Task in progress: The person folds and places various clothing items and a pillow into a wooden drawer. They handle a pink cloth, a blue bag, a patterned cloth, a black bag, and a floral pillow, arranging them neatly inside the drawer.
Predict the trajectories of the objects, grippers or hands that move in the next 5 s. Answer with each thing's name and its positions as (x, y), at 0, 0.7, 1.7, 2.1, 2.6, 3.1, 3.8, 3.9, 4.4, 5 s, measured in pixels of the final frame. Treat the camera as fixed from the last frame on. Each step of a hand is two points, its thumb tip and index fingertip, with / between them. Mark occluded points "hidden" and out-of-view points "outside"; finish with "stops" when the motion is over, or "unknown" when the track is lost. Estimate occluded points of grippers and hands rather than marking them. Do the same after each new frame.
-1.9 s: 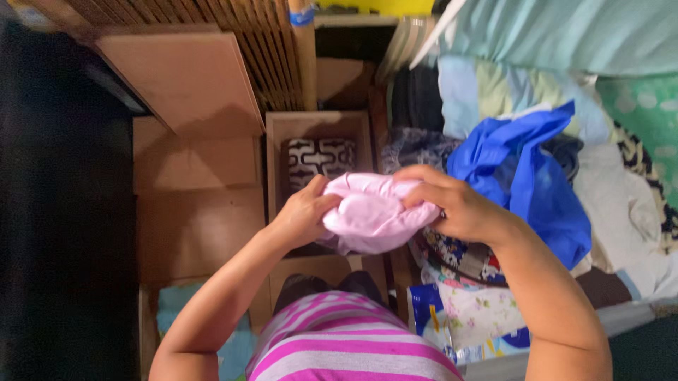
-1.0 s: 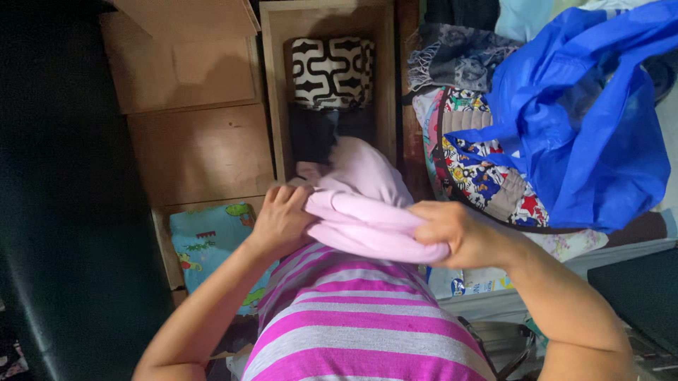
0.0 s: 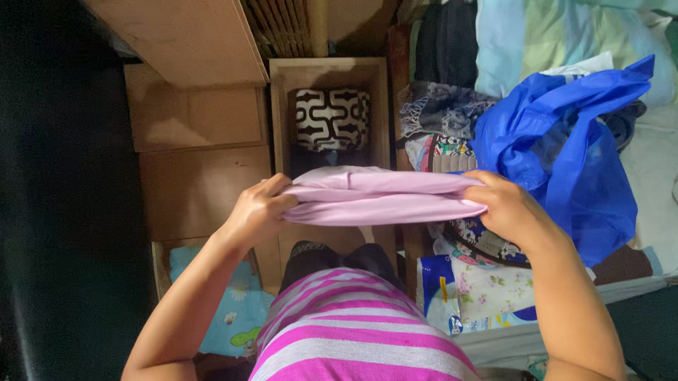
pink cloth: (376, 197) (362, 184) (350, 179) (331, 175) (339, 155) (362, 153) (346, 171) (344, 172) (342, 195) (339, 104)
left hand: (289, 216)/(294, 205) (307, 220)/(313, 178) (314, 168)/(299, 143) (227, 182)/(261, 165) (292, 176)/(278, 150) (288, 182)/(290, 135) (276, 174)/(277, 154) (280, 186)/(281, 162) (293, 191)/(292, 172) (284, 125)/(290, 111)
right hand: (481, 208)/(458, 194) (395, 184)/(390, 157) (415, 199)/(399, 163) (416, 167)/(409, 142) (402, 186)/(398, 151) (429, 140)/(446, 123) (409, 178)/(409, 151) (411, 184)/(407, 159) (399, 183)/(396, 167) (391, 114)/(392, 103)

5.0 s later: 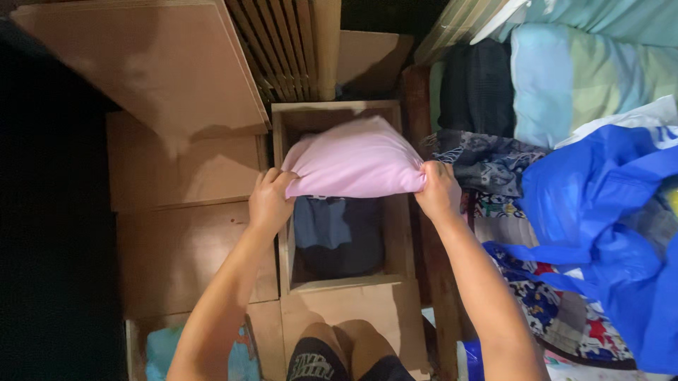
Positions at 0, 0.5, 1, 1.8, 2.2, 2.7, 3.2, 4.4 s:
pink cloth: (353, 162) (349, 195) (349, 197) (349, 182) (349, 166) (356, 181) stops
blue tote bag: (606, 233) (606, 233) (606, 233) (606, 233) (606, 233) (606, 233) (606, 233) (531, 252)
left hand: (288, 195)/(296, 179) (309, 217)/(314, 207) (314, 204)/(316, 195) (314, 175)/(314, 168) (328, 174)/(319, 152) (366, 194)/(356, 170) (488, 260)/(491, 229) (590, 286)/(602, 268)
right hand: (420, 181)/(424, 170) (394, 214)/(394, 206) (387, 215)/(389, 201) (391, 182)/(390, 170) (383, 175)/(389, 162) (418, 184)/(427, 172) (601, 303)/(636, 298) (591, 355)/(619, 333)

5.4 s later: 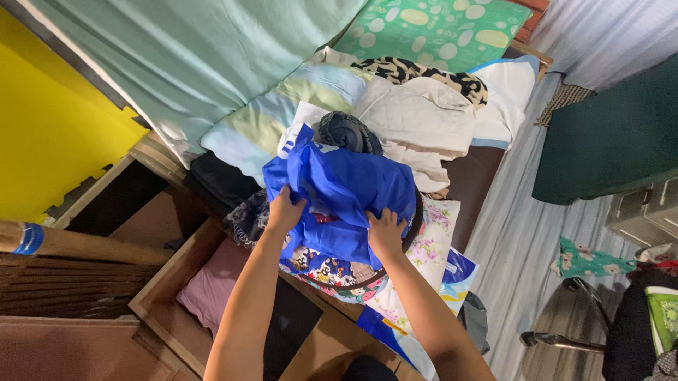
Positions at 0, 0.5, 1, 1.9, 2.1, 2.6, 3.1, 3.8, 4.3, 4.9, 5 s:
blue tote bag: (339, 196) (339, 202) (331, 177) (347, 198) (346, 183) (340, 171) (340, 154) (336, 152) (333, 131) stops
colorful patterned quilted cloth: (328, 271) (328, 271) (328, 271) (328, 271) (328, 271) (328, 271) (328, 271) (309, 242) (324, 235) (314, 227) (313, 224)
left hand: (305, 199)/(289, 184) (298, 187)/(287, 185) (295, 146)/(295, 136) (338, 216)/(337, 197) (304, 229)/(285, 196) (318, 250)/(291, 210) (319, 243)/(301, 214) (360, 284)/(355, 248) (350, 266)/(356, 244) (332, 275)/(323, 276) (328, 268)/(318, 259)
right hand: (369, 229)/(367, 212) (371, 234)/(374, 220) (378, 192)/(388, 188) (339, 208)/(342, 195) (350, 212)/(359, 189) (344, 259)/(334, 226) (348, 198)/(342, 191) (345, 232)/(331, 215) (380, 270)/(363, 244) (370, 205)/(366, 191) (372, 199)/(366, 185)

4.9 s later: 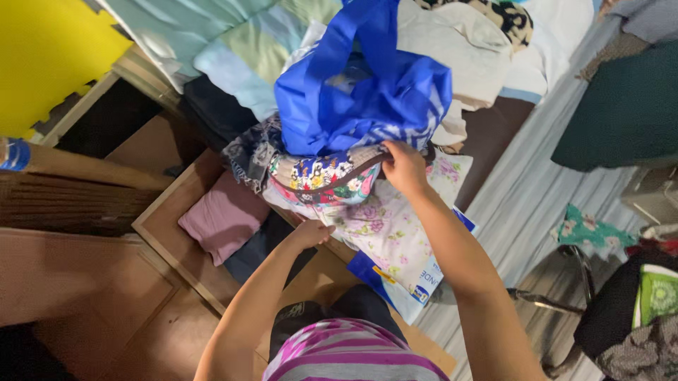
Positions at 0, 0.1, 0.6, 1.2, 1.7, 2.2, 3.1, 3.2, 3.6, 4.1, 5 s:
colorful patterned quilted cloth: (326, 178) (325, 175) (334, 162) (357, 170) (354, 154) (347, 167) (151, 284) (158, 284) (109, 326) (195, 312) (127, 308)
left hand: (335, 227)/(326, 227) (332, 221)/(323, 210) (324, 189)/(318, 183) (347, 157)/(345, 152) (350, 139)/(349, 132) (340, 154)/(341, 144) (158, 292)/(173, 272) (177, 297)/(191, 283) (201, 286)/(167, 270) (191, 300)/(208, 288) (112, 325)/(39, 305)
right hand: (385, 161)/(383, 145) (389, 155)/(384, 138) (411, 140)/(403, 118) (387, 212)/(410, 179) (381, 216)/(406, 177) (422, 179)/(399, 175) (258, 171)/(249, 161) (231, 188)/(227, 171) (198, 259)/(192, 243) (234, 239)/(206, 193) (286, 213)/(290, 169)

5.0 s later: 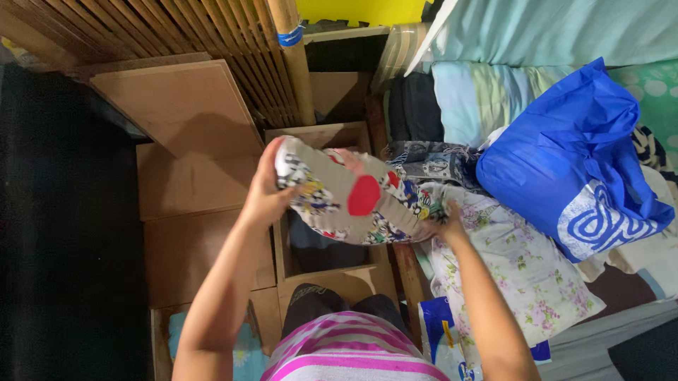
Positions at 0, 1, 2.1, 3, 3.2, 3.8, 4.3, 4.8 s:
colorful patterned quilted cloth: (360, 197) (313, 206) (325, 230) (319, 229) (322, 222) (322, 223) (323, 215) (322, 170)
left hand: (301, 191)/(284, 137) (308, 211)/(324, 183) (299, 235)/(306, 223) (300, 239)/(308, 225) (300, 239)/(307, 223) (304, 242)/(310, 226) (302, 233)/(308, 216) (294, 203)/(299, 190)
right hand: (420, 223)/(447, 197) (333, 220)/(334, 210) (354, 239)/(353, 229) (347, 237)/(344, 230) (348, 233)/(346, 224) (349, 233)/(346, 225) (348, 223)/(344, 213) (338, 188)/(342, 181)

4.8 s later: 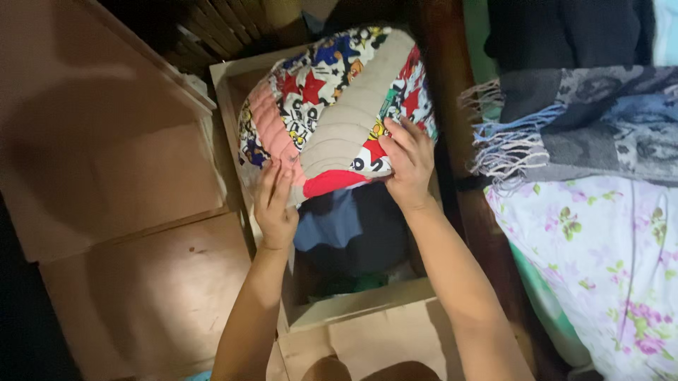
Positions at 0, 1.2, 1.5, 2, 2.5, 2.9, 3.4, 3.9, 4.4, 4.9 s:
colorful patterned quilted cloth: (334, 114) (337, 141) (342, 141) (408, 151) stops
black bag: (570, 34) (570, 34) (570, 34) (570, 34) outside outside (547, 66) (505, 162) (448, 201) (428, 279)
left hand: (282, 196)/(287, 171) (345, 231)/(333, 204) (340, 230)/(326, 203) (411, 203)/(395, 155) (566, 81)/(533, 48) (565, 64)/(528, 56) (518, 128)/(499, 102) (413, 272)/(394, 243) (333, 231)/(291, 192) (368, 309)/(364, 302)
right hand: (375, 158)/(384, 141) (396, 150)/(380, 145) (399, 159)/(395, 157) (477, 162)/(508, 119) (571, 177)/(584, 123) (547, 179)/(562, 135) outside/(627, 121) (631, 134)/(619, 108) outside/(625, 306) (546, 216)/(552, 182)

